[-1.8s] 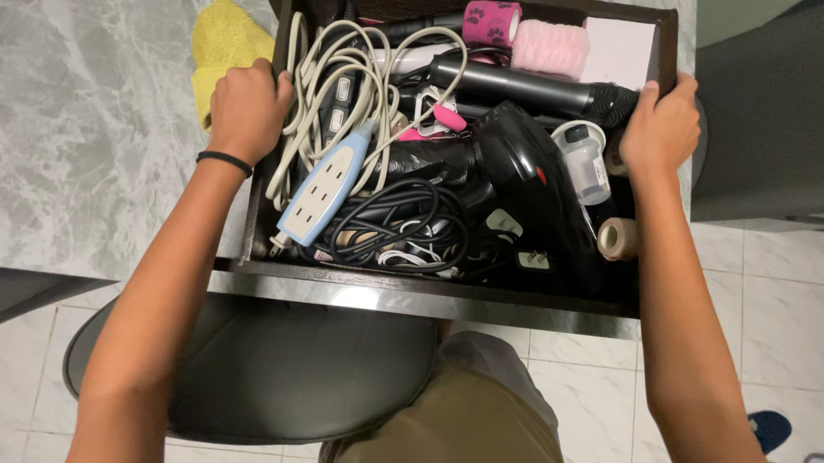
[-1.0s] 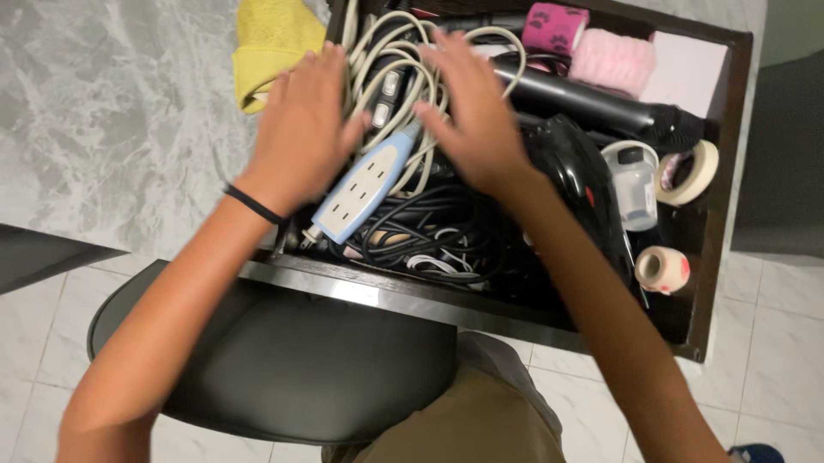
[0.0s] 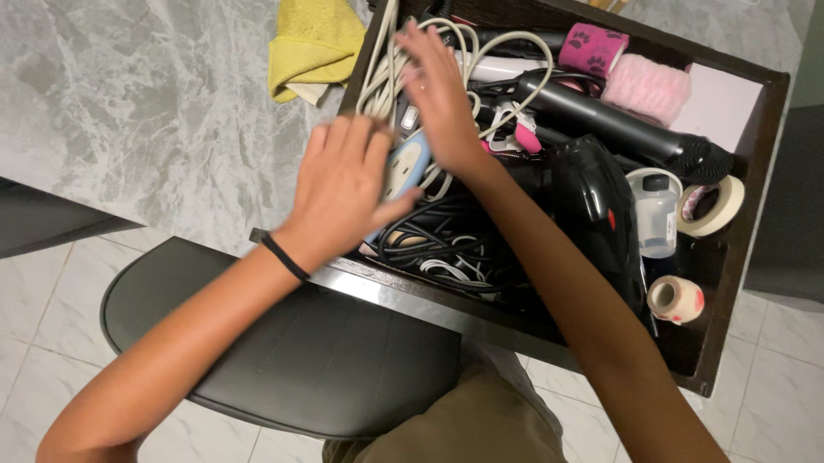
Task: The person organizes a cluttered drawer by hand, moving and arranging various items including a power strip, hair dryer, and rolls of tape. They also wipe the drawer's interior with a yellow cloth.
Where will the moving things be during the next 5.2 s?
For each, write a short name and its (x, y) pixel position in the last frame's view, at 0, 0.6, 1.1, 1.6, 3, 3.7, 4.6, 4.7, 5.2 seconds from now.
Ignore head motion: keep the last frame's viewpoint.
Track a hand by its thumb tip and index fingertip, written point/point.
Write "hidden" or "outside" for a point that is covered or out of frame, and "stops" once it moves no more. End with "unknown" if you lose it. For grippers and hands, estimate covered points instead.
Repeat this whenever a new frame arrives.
blue and white power strip with cord: (399, 177) (400, 157) (396, 143) (392, 204) (396, 199) stops
left hand: (412, 192)/(387, 132) (411, 171)/(378, 152) (399, 129)/(391, 113) (394, 106)/(382, 94) (412, 11)/outside (439, 20)/(416, 11) (380, 46)/(391, 42) (372, 58)/(387, 52) (354, 56)/(382, 36)
right hand: (406, 67)/(398, 34) (464, 135)/(535, 95) (416, 93)/(430, 37) (390, 117)/(388, 73) (346, 130)/(367, 46) (358, 122)/(411, 59) (350, 124)/(378, 57) (348, 121)/(383, 65) (355, 105)/(379, 102)

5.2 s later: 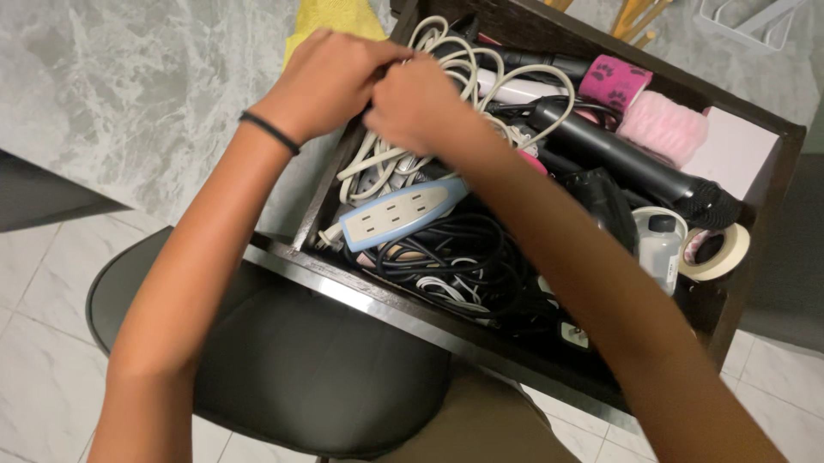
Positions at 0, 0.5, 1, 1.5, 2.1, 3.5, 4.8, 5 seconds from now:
blue and white power strip with cord: (399, 213) (393, 200) (390, 209) (392, 200) (396, 201) (405, 191) (382, 195) (379, 196)
left hand: (378, 72)/(409, 54) (369, 119)/(383, 87) (375, 109)/(400, 60) (383, 97)/(377, 90) (378, 91)/(375, 92) (414, 53)/(396, 39) (423, 115)/(413, 49) (430, 114)/(423, 40)
right hand: (373, 117)/(397, 116) (373, 114)/(386, 92) (419, 162)/(407, 116) (397, 119)/(401, 109) (397, 91)/(421, 12) (426, 46)/(422, 31) (394, 140)/(416, 51) (390, 136)/(418, 51)

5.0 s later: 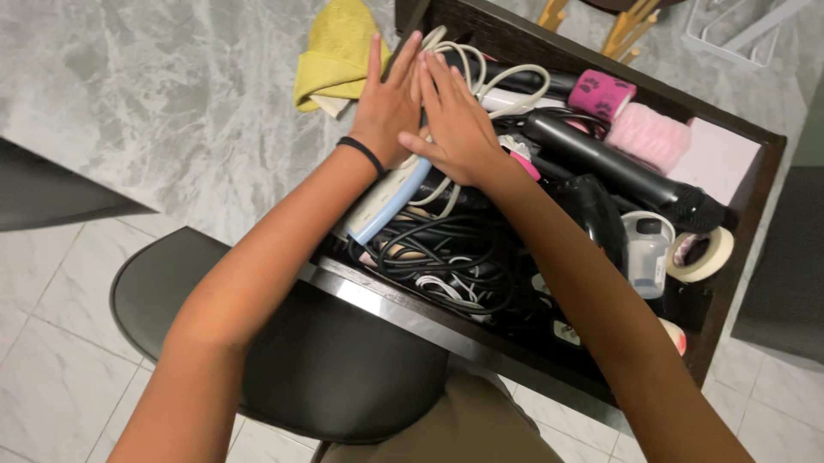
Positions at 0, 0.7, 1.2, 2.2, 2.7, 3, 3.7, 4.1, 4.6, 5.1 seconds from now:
blue and white power strip with cord: (388, 198) (390, 203) (394, 202) (393, 206) (397, 209) (398, 214) (398, 203) (407, 211) (430, 218) (410, 215)
left hand: (436, 121)/(429, 53) (423, 118)/(428, 69) (414, 127)/(422, 82) (418, 115)/(409, 57) (399, 91)/(407, 51) (409, 80)/(408, 39) (415, 134)/(398, 71) (414, 169)/(386, 101) (459, 192)/(428, 123) (489, 224)/(481, 156)
right hand: (398, 140)/(424, 63) (398, 108)/(427, 63) (372, 140)/(431, 99) (426, 92)/(451, 41) (459, 111)/(481, 58) (468, 132)/(486, 77) (552, 221)/(575, 173) (554, 241)/(582, 198) (569, 266)/(600, 223) (592, 298)/(635, 258)

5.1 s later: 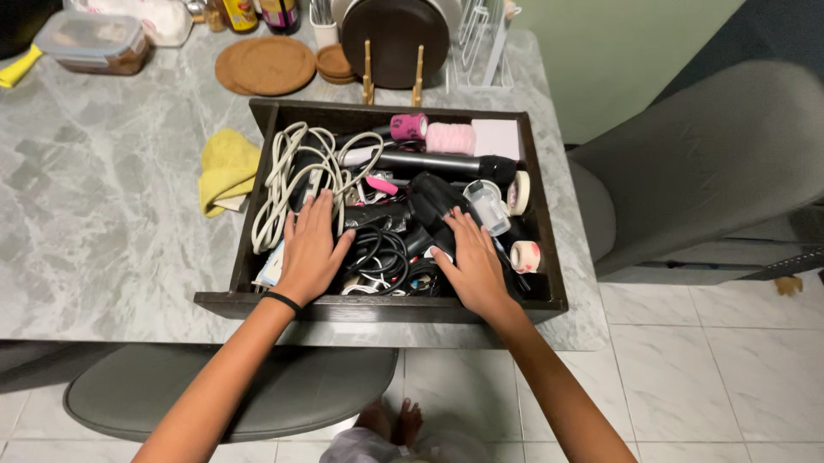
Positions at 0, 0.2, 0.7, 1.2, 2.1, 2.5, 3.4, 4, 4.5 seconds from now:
blue and white power strip with cord: (296, 251) (298, 253) (325, 254) (319, 256) (312, 258) (314, 255) (307, 253) (306, 257) (313, 243)
left hand: (351, 232)/(326, 192) (347, 233)/(326, 192) (323, 230)/(303, 192) (329, 225)/(313, 185) (334, 220)/(329, 184) (333, 218)/(330, 183) (320, 210)/(316, 175) (336, 210)/(324, 171) (354, 213)/(344, 173)
right hand: (435, 250)/(451, 215) (440, 250)/(457, 216) (440, 245)/(455, 213) (460, 247)/(485, 213) (442, 236)/(451, 197) (442, 234)/(457, 196) (456, 234)/(480, 197) stops

